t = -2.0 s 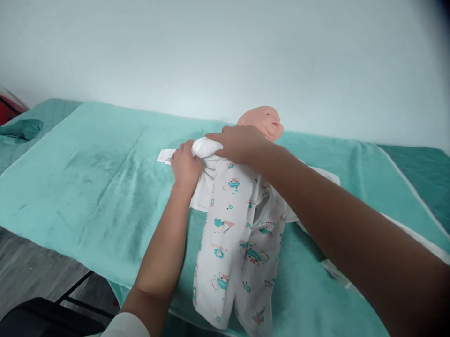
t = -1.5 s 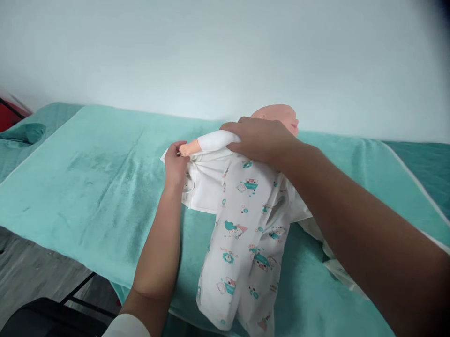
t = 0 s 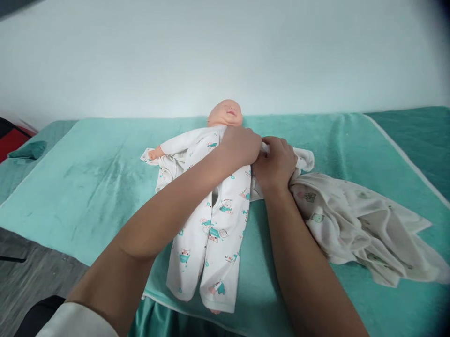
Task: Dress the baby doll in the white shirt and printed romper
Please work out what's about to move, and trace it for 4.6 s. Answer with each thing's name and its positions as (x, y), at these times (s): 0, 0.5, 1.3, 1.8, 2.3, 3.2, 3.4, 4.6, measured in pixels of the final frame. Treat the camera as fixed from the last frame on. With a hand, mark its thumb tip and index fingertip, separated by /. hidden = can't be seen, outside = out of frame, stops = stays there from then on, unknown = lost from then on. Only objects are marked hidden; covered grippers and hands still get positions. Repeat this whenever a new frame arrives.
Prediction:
baby doll: (214, 157) (205, 154) (188, 149) (186, 151) (196, 162) (187, 171) stops
white romper with teal print: (213, 217) (213, 217) (213, 217) (213, 217) (196, 214) (190, 225) (193, 230) (189, 241)
white baby shirt: (257, 185) (254, 176) (250, 177) (249, 177) (255, 185) stops
left hand: (249, 152)/(249, 151) (240, 149)/(243, 138) (221, 136)/(230, 132) (216, 141)/(227, 132) (196, 147)/(195, 136) (188, 166)/(181, 169) (182, 176)/(174, 179) (176, 220)/(168, 201)
right hand: (263, 153)/(258, 142) (265, 153)/(262, 142) (276, 155)/(270, 146) (279, 148)/(278, 141) (228, 151)/(226, 142) (200, 169)/(217, 172) (209, 176)/(228, 184) (210, 210)/(222, 202)

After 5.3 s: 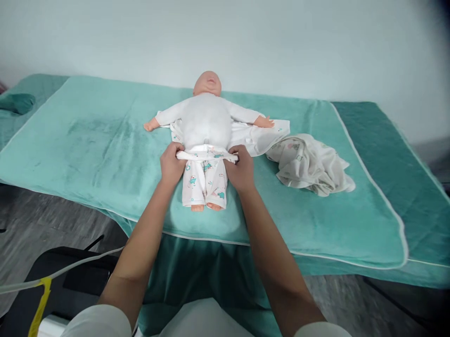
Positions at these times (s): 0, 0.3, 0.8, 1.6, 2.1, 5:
white romper with teal print: (205, 176) (205, 181) (204, 186) (207, 177) (206, 200) (161, 183)
left hand: (185, 155)/(182, 153) (192, 174)/(187, 167) (194, 186)/(188, 170) (196, 188)/(194, 161) (187, 209)/(202, 178) (110, 127)/(103, 111)
right hand: (224, 159)/(229, 158) (215, 180)/(222, 172) (220, 181)/(226, 172) (212, 188)/(217, 174) (231, 199)/(229, 189) (175, 85)/(182, 91)

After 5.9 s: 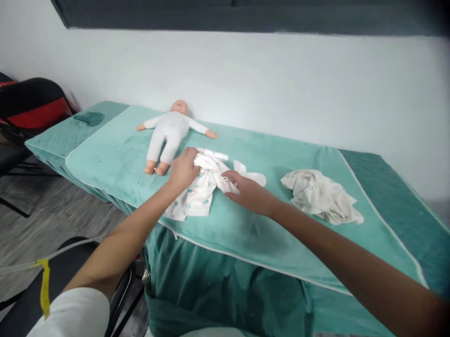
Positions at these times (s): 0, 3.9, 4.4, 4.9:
white romper with teal print: (197, 189) (62, 293) (71, 284) (80, 276)
left hand: (194, 164)/(200, 157) (118, 242)/(111, 248) unknown
right hand: (226, 192)/(223, 178) (199, 320)/(199, 318) outside outside

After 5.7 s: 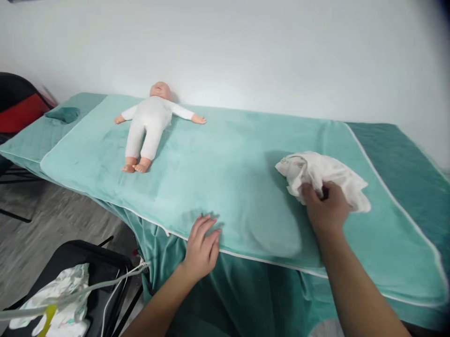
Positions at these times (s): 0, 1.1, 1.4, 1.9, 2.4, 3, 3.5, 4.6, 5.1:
cream wrap shirt with faint print: (316, 178) (229, 183) (228, 182) (229, 182) (256, 187) (242, 162) (194, 148) (251, 187) (243, 182)
cream pants with faint print: (341, 185) (274, 188) (275, 188) (275, 188) (285, 167) (278, 179) (313, 190) (346, 228) (355, 222)
left hand: (214, 242)/(224, 232) (217, 176)/(217, 172) (216, 176)/(216, 173) (218, 177)/(216, 174) (246, 175)/(239, 153) (228, 156)/(226, 157) (202, 113)/(189, 125) (247, 165)/(248, 160) (247, 145)/(251, 140)
right hand: (304, 185)/(313, 188) (211, 214)/(211, 186) (219, 210)/(218, 189) (223, 208)/(219, 190) (309, 155)/(287, 152) (233, 202)/(237, 180) (327, 194)/(340, 183) (312, 209)/(331, 187) (260, 148)/(270, 147)

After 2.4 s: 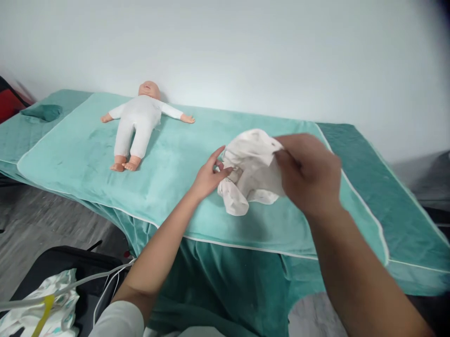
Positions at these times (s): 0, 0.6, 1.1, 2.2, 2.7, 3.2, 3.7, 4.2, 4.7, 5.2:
cream wrap shirt with faint print: (240, 180) (228, 158) (183, 143) (229, 176) (224, 172) (228, 150) (230, 144) (222, 169) (221, 157) (220, 159)
cream pants with faint print: (262, 159) (259, 173) (288, 181) (316, 213) (324, 206) stops
left hand: (231, 170)/(225, 149) (215, 152)/(212, 153) (189, 111)/(177, 122) (230, 157)/(230, 152) (230, 139)/(232, 135) (195, 115)/(206, 110) (180, 114)/(180, 105) (204, 140)/(207, 134) (212, 139)/(208, 126) (215, 142)/(209, 135)
right hand: (280, 148)/(263, 146) (221, 196)/(224, 175) (298, 183)/(309, 174) (289, 198)/(303, 178) (241, 143)/(249, 141) (280, 111)/(271, 109) (298, 122)/(286, 120) (239, 140)/(234, 136) (229, 141)/(237, 127) (224, 149)/(227, 140)

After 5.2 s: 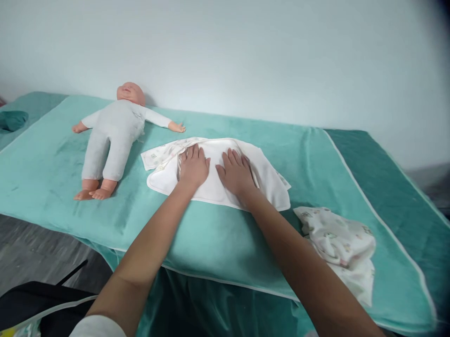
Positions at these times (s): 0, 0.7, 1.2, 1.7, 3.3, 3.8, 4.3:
cream wrap shirt with faint print: (215, 174) (218, 170) (218, 171) (217, 170) (225, 178) (217, 174) (218, 168)
left hand: (208, 158)/(201, 148) (205, 284)/(214, 262) (211, 326)/(208, 324) outside (158, 208)/(161, 196) (150, 169)/(155, 159) (148, 165)/(151, 161)
right hand: (218, 166)/(223, 154) (290, 172)/(289, 175) (287, 172)/(282, 164) (288, 174)/(294, 166) unknown

